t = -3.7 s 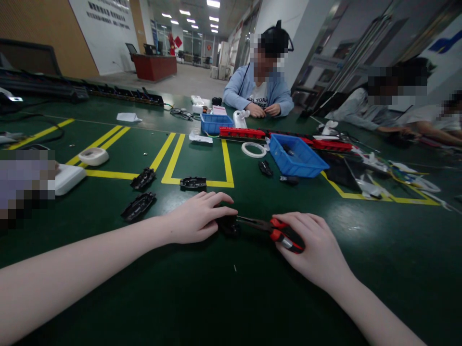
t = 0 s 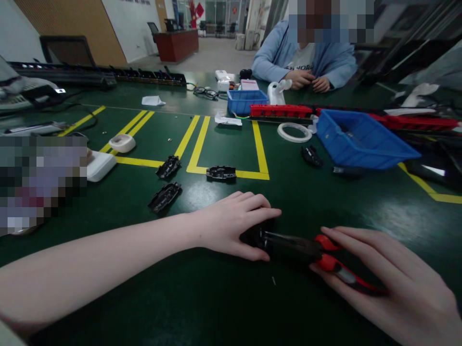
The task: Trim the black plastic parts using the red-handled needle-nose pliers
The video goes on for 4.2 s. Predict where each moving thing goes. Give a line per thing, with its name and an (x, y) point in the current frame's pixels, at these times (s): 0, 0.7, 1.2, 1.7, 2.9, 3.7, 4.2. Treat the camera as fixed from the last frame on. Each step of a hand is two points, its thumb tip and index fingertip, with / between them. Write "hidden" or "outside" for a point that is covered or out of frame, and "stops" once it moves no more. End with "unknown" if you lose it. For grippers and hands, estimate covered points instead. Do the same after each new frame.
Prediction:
red-handled needle-nose pliers: (323, 255) (320, 258) (317, 259) (319, 261) (319, 263) (316, 260) (330, 253)
left hand: (267, 259)/(283, 215) (268, 258)/(283, 214) (265, 259)/(281, 216) (264, 260)/(281, 219) (265, 267)/(284, 224) stops
right hand: (327, 263)/(321, 230) (328, 270)/(321, 239) (321, 271)/(317, 241) (326, 270)/(319, 241) (322, 271)/(317, 242) (319, 270)/(314, 239) (330, 260)/(328, 230)

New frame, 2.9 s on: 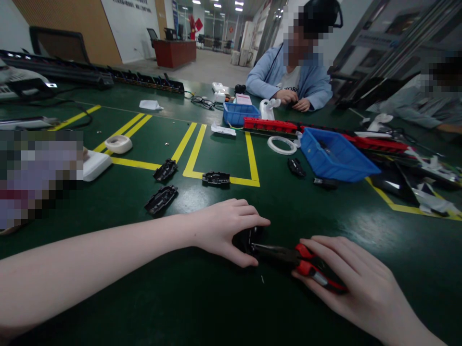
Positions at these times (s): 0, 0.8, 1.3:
red-handled needle-nose pliers: (301, 260) (298, 258) (310, 251)
right hand: (304, 268)/(300, 242) (301, 267)/(297, 239) (310, 258)/(309, 231)

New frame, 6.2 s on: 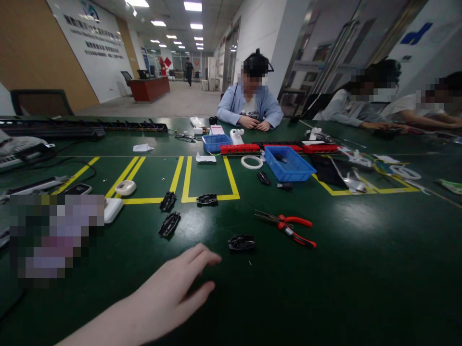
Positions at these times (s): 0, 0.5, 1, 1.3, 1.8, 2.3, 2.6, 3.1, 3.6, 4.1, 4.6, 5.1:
red-handled needle-nose pliers: (282, 222) (282, 222) (282, 222) (279, 222) (273, 215) (254, 199) (245, 213) (246, 212) (251, 213) (249, 217) (249, 223) (251, 224)
black plastic part: (241, 243) (240, 239) (238, 237) (238, 238) hidden hidden hidden hidden (212, 216) (212, 222) (213, 224) (222, 220)
left hand: (209, 285)/(218, 263) (244, 248)/(246, 218) (244, 249)/(243, 223) (249, 261)/(240, 220) (239, 256)/(260, 233) (230, 229)/(234, 205) (223, 227)/(222, 200) (215, 225)/(214, 195) (223, 232)/(212, 191) (217, 233)/(222, 205) (210, 235)/(229, 211) (211, 229)/(228, 205)

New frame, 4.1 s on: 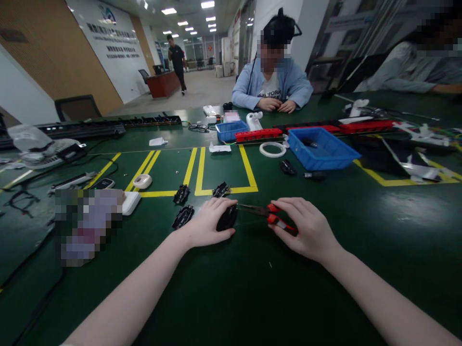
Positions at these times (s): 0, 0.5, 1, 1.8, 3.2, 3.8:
red-handled needle-nose pliers: (271, 214) (271, 221) (275, 222) (273, 220) (272, 224) (275, 224)
black plastic part: (227, 218) (229, 221) (238, 217) stops
left hand: (233, 230)/(239, 200) (227, 231)/(247, 206) (228, 225)/(246, 199) (244, 225)/(248, 211) (243, 230)/(246, 213) (243, 229)/(245, 216)
right hand: (274, 222)/(272, 203) (272, 231)/(270, 209) (273, 236)/(271, 212) (277, 231)/(273, 210) stops

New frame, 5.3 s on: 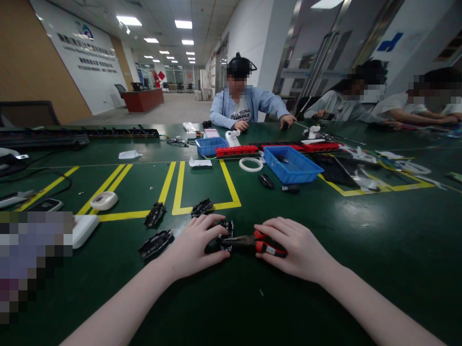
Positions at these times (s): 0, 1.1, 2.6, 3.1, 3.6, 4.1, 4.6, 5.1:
black plastic part: (221, 236) (216, 243) stops
left hand: (226, 254)/(228, 237) (229, 256)/(221, 237) (227, 253)/(218, 242) (230, 256)/(220, 242) (230, 255)/(218, 245) stops

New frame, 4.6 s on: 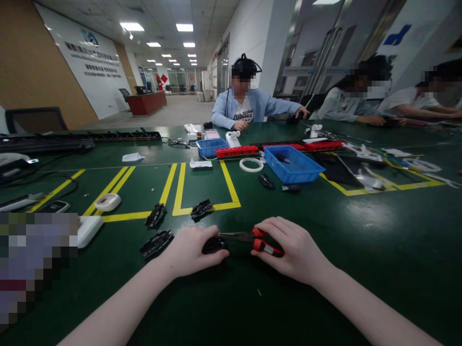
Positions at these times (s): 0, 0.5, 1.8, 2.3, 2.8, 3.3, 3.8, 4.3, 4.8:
red-handled needle-nose pliers: (256, 239) (257, 240) (256, 246) (257, 244) (255, 244) (255, 242) (261, 244) (262, 248) (262, 247)
black plastic part: (213, 245) (214, 246) (213, 250) (214, 245) (214, 245) (214, 247) (220, 260) (229, 272) (228, 271)
left hand: (227, 250)/(215, 245) (227, 252)/(216, 246) (226, 256)/(219, 250) (229, 258)/(220, 240) (230, 257)/(220, 243) (230, 256)/(217, 248) (236, 282)/(226, 260) (242, 281)/(232, 272) (225, 268)/(233, 267)
right hand: (255, 251)/(255, 231) (256, 251)/(254, 228) (257, 255)/(253, 235) (255, 256)/(253, 235) (259, 254)/(253, 239) (259, 250)/(253, 235) (270, 245)/(256, 235) (265, 247)/(256, 241) (265, 247)/(255, 240)

